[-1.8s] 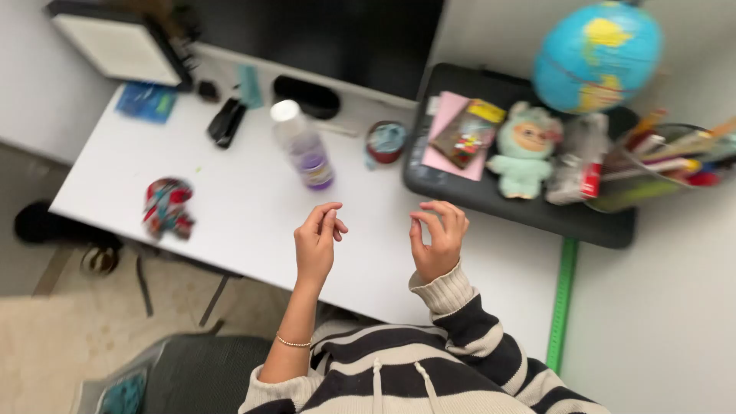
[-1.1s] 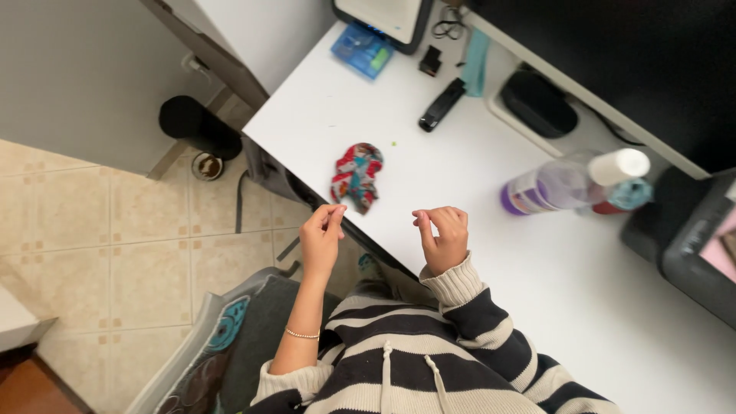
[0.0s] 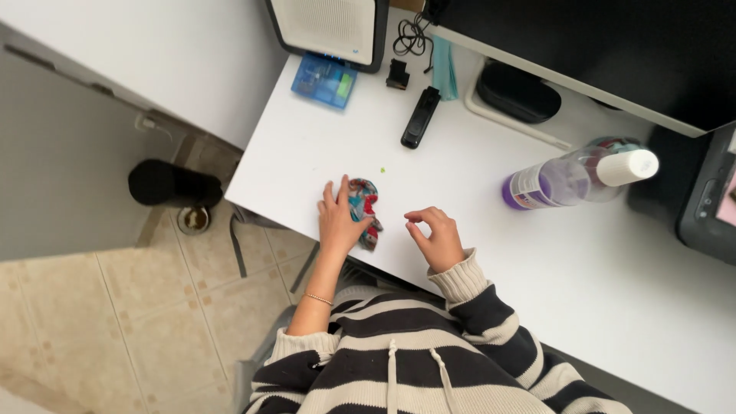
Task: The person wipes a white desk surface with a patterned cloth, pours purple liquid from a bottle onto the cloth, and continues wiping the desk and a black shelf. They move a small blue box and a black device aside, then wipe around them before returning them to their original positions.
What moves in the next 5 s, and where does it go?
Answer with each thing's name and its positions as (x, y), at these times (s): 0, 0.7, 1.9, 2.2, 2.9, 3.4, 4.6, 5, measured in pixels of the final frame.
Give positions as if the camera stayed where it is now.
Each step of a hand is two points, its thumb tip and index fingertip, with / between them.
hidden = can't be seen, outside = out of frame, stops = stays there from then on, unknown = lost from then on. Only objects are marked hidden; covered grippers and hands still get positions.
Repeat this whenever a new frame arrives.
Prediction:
red and teal patterned cloth: (362, 209) (446, 207) (461, 161) (401, 162) (393, 174) (430, 196) (431, 175) (388, 168)
black stapler: (420, 117) (420, 117) (404, 148) (417, 145) (419, 155) (390, 161) (379, 170) (378, 153)
left hand: (370, 222)/(344, 177) (444, 156)/(431, 132) (396, 140)/(403, 158) (400, 148)/(408, 166) (405, 155)/(405, 170) (388, 150)/(387, 156) (377, 139)/(380, 138) (376, 134)/(385, 131)
right hand: (408, 224)/(405, 217) (454, 185)/(466, 176) (454, 164)/(478, 140) (393, 182)/(390, 165) (389, 193)/(384, 179) (442, 192)/(444, 178) (439, 177)/(439, 162) (384, 189)/(378, 181)

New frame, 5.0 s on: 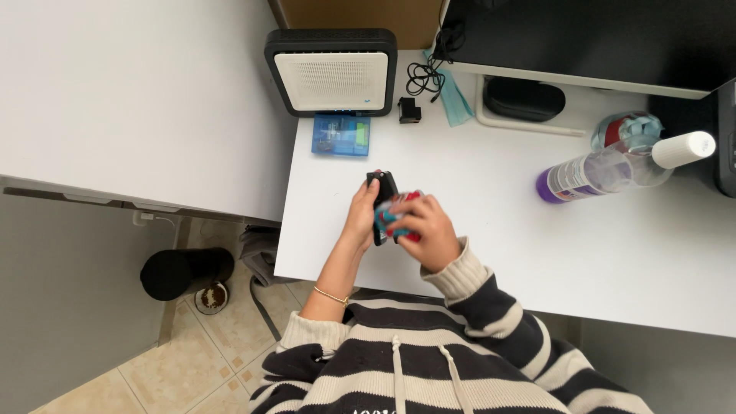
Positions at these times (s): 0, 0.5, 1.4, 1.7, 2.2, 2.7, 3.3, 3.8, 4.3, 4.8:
red and teal patterned cloth: (399, 215) (416, 211) (403, 240) (410, 211) (390, 171) (392, 160) (463, 150) (440, 199) (464, 218) (499, 227)
black stapler: (383, 198) (385, 216) (394, 194) (407, 169) (403, 132) (400, 118) stops
black power adapter with cord: (409, 110) (409, 110) (409, 110) (409, 110) (418, 95) stops
left hand: (376, 180)/(383, 173) (373, 189)/(385, 193) (377, 166)/(386, 169) (370, 164)/(370, 157) (371, 166)/(364, 142) (371, 165)/(366, 145) (407, 162)/(408, 139) (440, 196)/(431, 173) (387, 197)/(387, 188) (441, 205)/(442, 205)
right hand: (398, 232)/(391, 227) (418, 212)/(414, 196) (393, 225)/(408, 204) (408, 188)/(423, 180) (396, 155)/(415, 152) (391, 141)/(412, 135) (506, 138)/(472, 138) (433, 198)/(429, 198) (474, 201)/(461, 197) (493, 234)/(517, 222)

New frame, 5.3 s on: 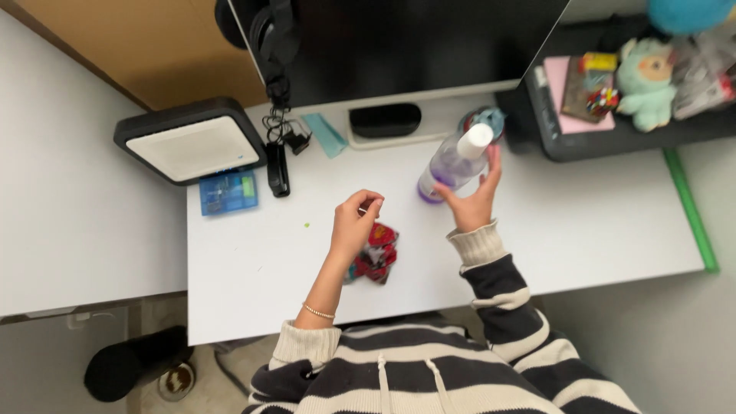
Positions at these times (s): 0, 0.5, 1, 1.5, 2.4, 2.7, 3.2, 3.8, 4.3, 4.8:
clear bottle of purple cleaner: (451, 168) (464, 211) (489, 270) (493, 250) (472, 225) (481, 206) (504, 198) (515, 159) (517, 145) (529, 133)
white bottle cap: (475, 140) (498, 185) (571, 234) (591, 236) (429, 196) (417, 203) (441, 199) (441, 203) stops
left hand: (379, 201)/(382, 198) (469, 199)/(462, 158) (527, 235)/(528, 205) (537, 242)/(533, 192) (430, 196)/(405, 186) (421, 209)/(402, 196) (435, 219)/(423, 194) (439, 227)/(427, 191) stops
right hand: (431, 187)/(501, 148) (455, 229)/(478, 174) (499, 286)/(481, 225) (491, 270)/(487, 211) (462, 242)/(469, 192) (480, 221)/(480, 169) (478, 214)/(463, 179) (482, 179)/(456, 172) (485, 170)/(453, 175) (488, 163)/(452, 174)

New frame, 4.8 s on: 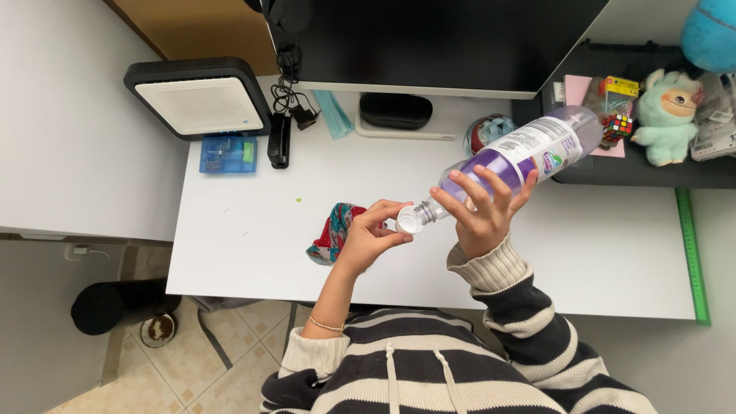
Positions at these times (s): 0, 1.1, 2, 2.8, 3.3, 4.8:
clear bottle of purple cleaner: (520, 160) (473, 183) (436, 147) (429, 143) stops
white bottle cap: (409, 220) (406, 216) (403, 213) (418, 224) (456, 230) (492, 235)
left hand: (414, 241)/(409, 205) (411, 238)/(405, 200) (408, 233)/(402, 197) (395, 237)/(407, 204) (390, 249)/(412, 225) (398, 262)/(391, 241)
right hand: (470, 184)/(432, 188) (455, 195)/(447, 177) (420, 156)/(470, 116) (411, 237)/(418, 211) (451, 243)/(458, 220) (484, 246)/(493, 222)

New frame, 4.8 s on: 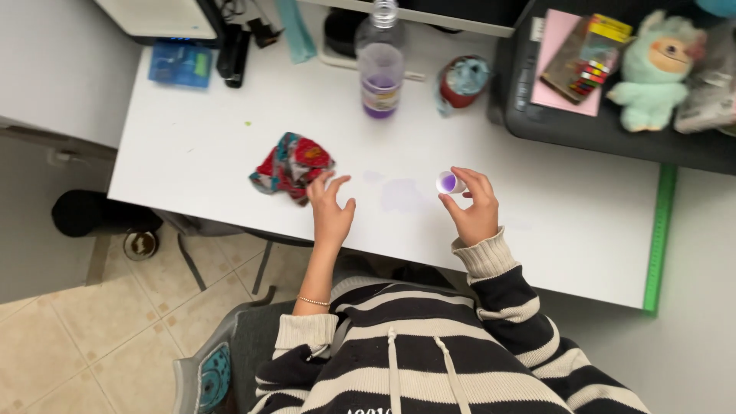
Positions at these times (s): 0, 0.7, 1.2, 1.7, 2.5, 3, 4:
red and teal patterned cloth: (292, 166) (273, 178) (92, 185) (64, 185) (147, 164) (220, 158) (324, 148)
white bottle cap: (450, 183) (346, 172) (287, 160) (275, 155) (398, 142) (414, 166) (464, 45)
left hand: (353, 202)/(348, 179) (254, 181)/(245, 180) (78, 185)/(55, 194) (53, 186)/(32, 200) (140, 151)/(118, 153) (213, 141)/(196, 138) (304, 109)/(294, 112)
right hand: (440, 195)/(452, 168) (304, 178)/(310, 152) (234, 169)/(228, 141) (228, 163)/(208, 138) (357, 144)/(340, 121) (380, 166)/(396, 147) (445, 46)/(473, 23)

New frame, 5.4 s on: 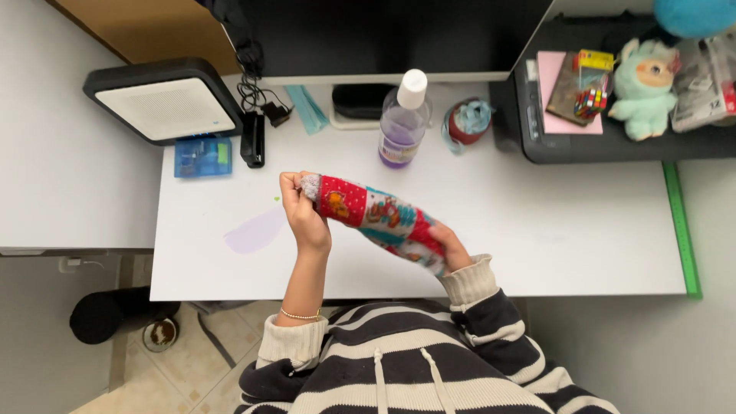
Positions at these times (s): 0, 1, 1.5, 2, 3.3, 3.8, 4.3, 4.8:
red and teal patterned cloth: (377, 217) (377, 195) (432, 196) (456, 229) (459, 235) (356, 221) (243, 219) (235, 219)
left hand: (312, 188)/(302, 190) (409, 312)/(444, 301) (404, 411)/(461, 406) (383, 271)/(408, 253) (340, 241)/(335, 219) (262, 260)/(243, 243) (228, 259)/(204, 246) (222, 259)/(207, 248)
right hand: (423, 221)/(406, 209) (382, 179)/(396, 177) (442, 177)/(419, 171) (446, 233)/(485, 218) (440, 245)/(450, 223) (335, 248)/(337, 214) (251, 236)/(230, 215) (245, 239)/(221, 228)

